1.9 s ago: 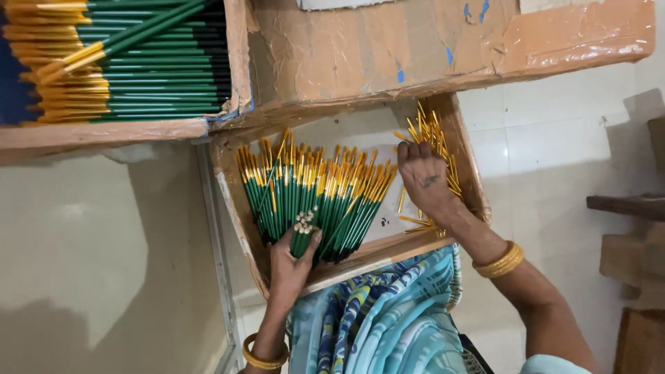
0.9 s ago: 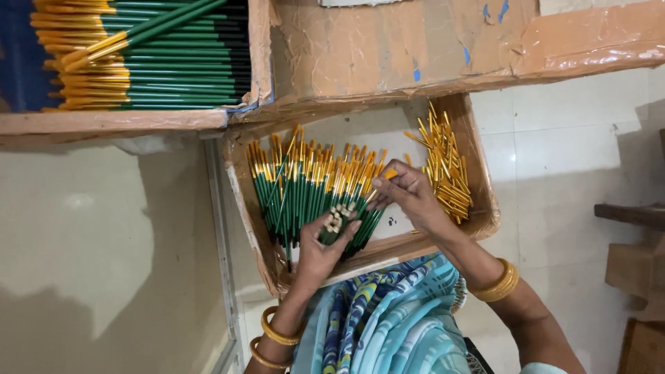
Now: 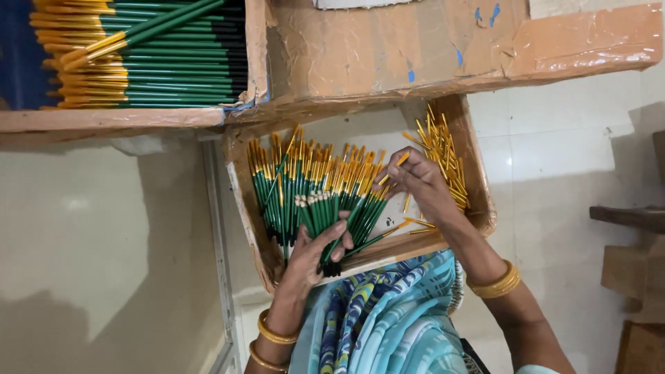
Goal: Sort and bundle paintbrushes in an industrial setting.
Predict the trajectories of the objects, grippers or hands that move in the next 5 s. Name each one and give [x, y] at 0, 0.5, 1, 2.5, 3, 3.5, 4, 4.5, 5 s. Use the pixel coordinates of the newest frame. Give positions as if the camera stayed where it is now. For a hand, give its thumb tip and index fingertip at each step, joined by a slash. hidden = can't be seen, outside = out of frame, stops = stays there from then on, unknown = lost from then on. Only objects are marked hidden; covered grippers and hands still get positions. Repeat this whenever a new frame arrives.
bundle of green brush handles: [324, 220] [337, 226] [311, 222] [348, 236] [327, 229] [328, 211] [332, 212] [334, 222] [300, 218]
gold brush tip: [394, 169] [381, 186] hidden hidden hidden hidden hidden hidden hidden
gold brush tip: hidden hidden hidden hidden hidden [397, 160] [388, 176] [372, 182] hidden
left hand: [341, 224]/[345, 213] [355, 227]/[355, 215] [327, 228]/[329, 220] [360, 238]/[362, 229] [342, 236]/[340, 225] [351, 219]/[354, 213] [356, 221]/[356, 214] [342, 223]/[343, 213] [325, 221]/[321, 205]
right hand: [391, 169]/[389, 169] [380, 183]/[380, 184] [419, 212]/[409, 202] [436, 220]/[431, 205] [437, 177]/[435, 166] [396, 163]/[391, 161] [387, 173]/[384, 177] [374, 178]/[373, 178] [391, 130]/[395, 115]

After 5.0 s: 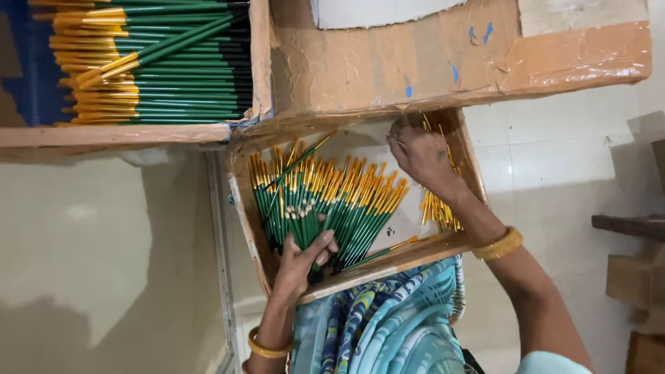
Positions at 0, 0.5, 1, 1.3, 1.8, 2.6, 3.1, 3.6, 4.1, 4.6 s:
bundle of green brush handles: [303, 229] [327, 221] [315, 234] [305, 231] [322, 221] [315, 233] [311, 230] [328, 217] [337, 218] [329, 225]
gold brush tip: hidden hidden hidden hidden hidden hidden hidden [403, 154] [396, 180] [368, 194]
left hand: [327, 231]/[324, 217] [350, 227]/[355, 218] [330, 237]/[330, 227] [321, 235]/[323, 224] [343, 224]/[348, 215] [330, 238]/[331, 227] [324, 233]/[325, 225] [348, 225]/[352, 214] [355, 226]/[363, 218] [354, 225]/[356, 218]
right hand: [391, 143]/[395, 128] [380, 184]/[378, 187] [400, 149]/[406, 152] [410, 146]/[409, 146] [379, 177]/[376, 180] [429, 130]/[431, 124] [413, 130]/[415, 117] [405, 151]/[402, 151] [397, 175]/[391, 181] [365, 196]/[364, 199]

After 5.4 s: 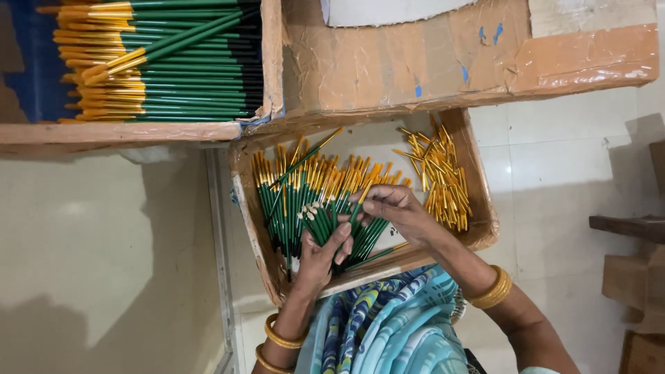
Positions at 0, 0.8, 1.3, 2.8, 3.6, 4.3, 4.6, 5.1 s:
bundle of green brush handles: [321, 226] [334, 238] [343, 246] [341, 234] [340, 235] [351, 242] [359, 251] [340, 231]
left hand: [346, 225]/[349, 218] [360, 232]/[357, 239] [365, 235]/[364, 231] [367, 227]/[365, 222] [368, 231]/[366, 220] [379, 232]/[379, 223] [381, 228]/[378, 218] [370, 227]/[372, 219]
right hand: [367, 205]/[358, 207] [372, 206]/[351, 203] [372, 207]/[363, 216] [407, 193]/[397, 199] [441, 225]/[423, 234] [403, 213]/[402, 204] [405, 215]/[404, 207] [449, 201]/[436, 212]

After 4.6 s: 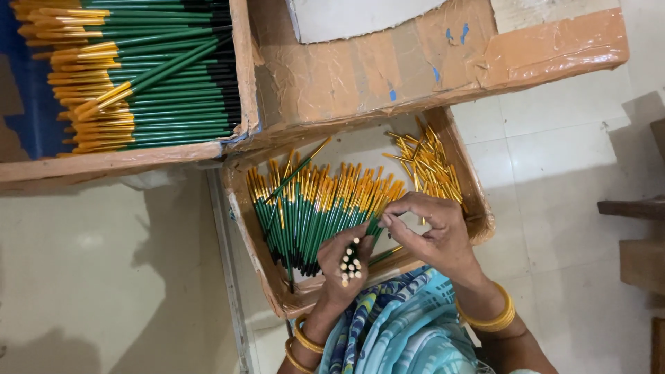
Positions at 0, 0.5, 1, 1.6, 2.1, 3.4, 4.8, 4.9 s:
bundle of green brush handles: [351, 260] [332, 242] [334, 236] [418, 248] [405, 252] [377, 242] [327, 229] [327, 229]
left hand: [370, 235]/[366, 225] [360, 235]/[362, 227] [328, 245]/[327, 210] [455, 262]/[459, 262] [440, 261]/[455, 242] [403, 246]/[410, 237] [349, 236]/[355, 224] [350, 237]/[356, 225]
right hand: [388, 220]/[386, 213] [433, 202]/[422, 214] [524, 227]/[498, 137] [463, 244]/[379, 179] [452, 261]/[353, 214] [426, 233]/[364, 207] [388, 183]/[381, 185] [388, 185]/[383, 188]

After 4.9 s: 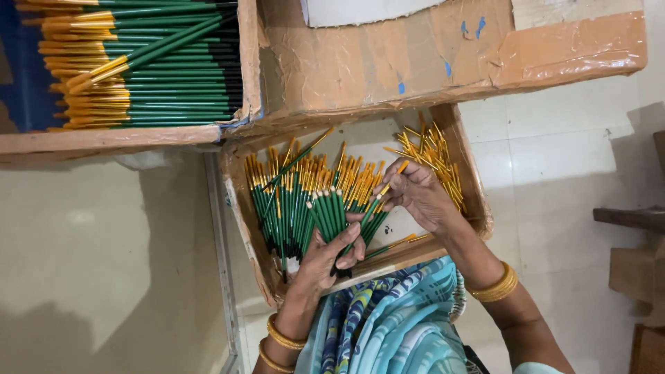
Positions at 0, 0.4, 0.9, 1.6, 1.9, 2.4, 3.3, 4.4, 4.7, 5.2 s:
bundle of green brush handles: [330, 218] [354, 234] [312, 224] [336, 219] [344, 231] [308, 235] [335, 236] [325, 223] [329, 224] [305, 235]
gold brush tip: [393, 179] [384, 190] hidden hidden hidden hidden hidden hidden hidden hidden
gold brush tip: hidden hidden hidden [396, 176] [385, 192] hidden hidden hidden hidden hidden
left hand: [353, 227]/[360, 215] [346, 239]/[352, 218] [326, 229]/[330, 217] [356, 225]/[362, 213] [357, 232]/[360, 219] [322, 239]/[325, 230] [354, 238]/[356, 222] [344, 229]/[351, 217] [354, 230]/[358, 216] [319, 238]/[321, 228]
right hand: [396, 176]/[390, 179] [381, 189]/[380, 193] [419, 154]/[415, 146] [399, 172]/[395, 176] [383, 191]/[384, 191] [407, 159]/[409, 158] [375, 194]/[375, 198] [389, 170]/[384, 174] [381, 183]/[382, 187] [412, 141]/[415, 144]

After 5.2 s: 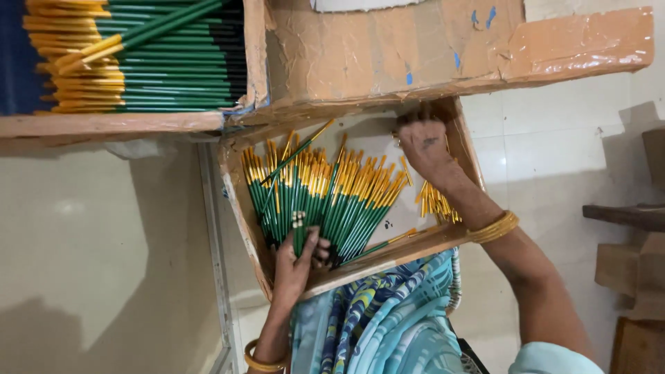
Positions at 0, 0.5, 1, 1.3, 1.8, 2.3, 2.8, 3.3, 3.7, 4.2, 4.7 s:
bundle of green brush handles: [299, 233] [321, 220] [328, 221] [309, 221] [312, 216] [324, 215] [329, 232] [308, 230] [312, 221] [326, 220] [314, 228]
gold brush tip: hidden [383, 161] [373, 185] hidden hidden hidden hidden hidden hidden hidden hidden
gold brush tip: hidden hidden hidden hidden [395, 131] [374, 179] [363, 198] hidden hidden hidden hidden
gold brush tip: hidden hidden hidden hidden hidden hidden hidden hidden [386, 157] [379, 185] hidden
left hand: [314, 236]/[316, 226] [341, 226]/[346, 213] [350, 227]/[357, 218] [313, 222]/[312, 208] [323, 222]/[329, 212] [340, 225]/[347, 216] [337, 229]/[340, 217] [319, 240]/[323, 228] [328, 233]/[333, 218] [350, 229]/[353, 217] [327, 234]/[328, 222]
right hand: [407, 140]/[410, 143] [381, 163]/[376, 163] [369, 192]/[366, 195] [381, 158]/[382, 159] [382, 138]/[386, 138] [373, 178]/[370, 180] [364, 194]/[362, 197] [404, 148]/[406, 142] [378, 163]/[376, 162] [376, 185]/[373, 188] [407, 176]/[411, 170]

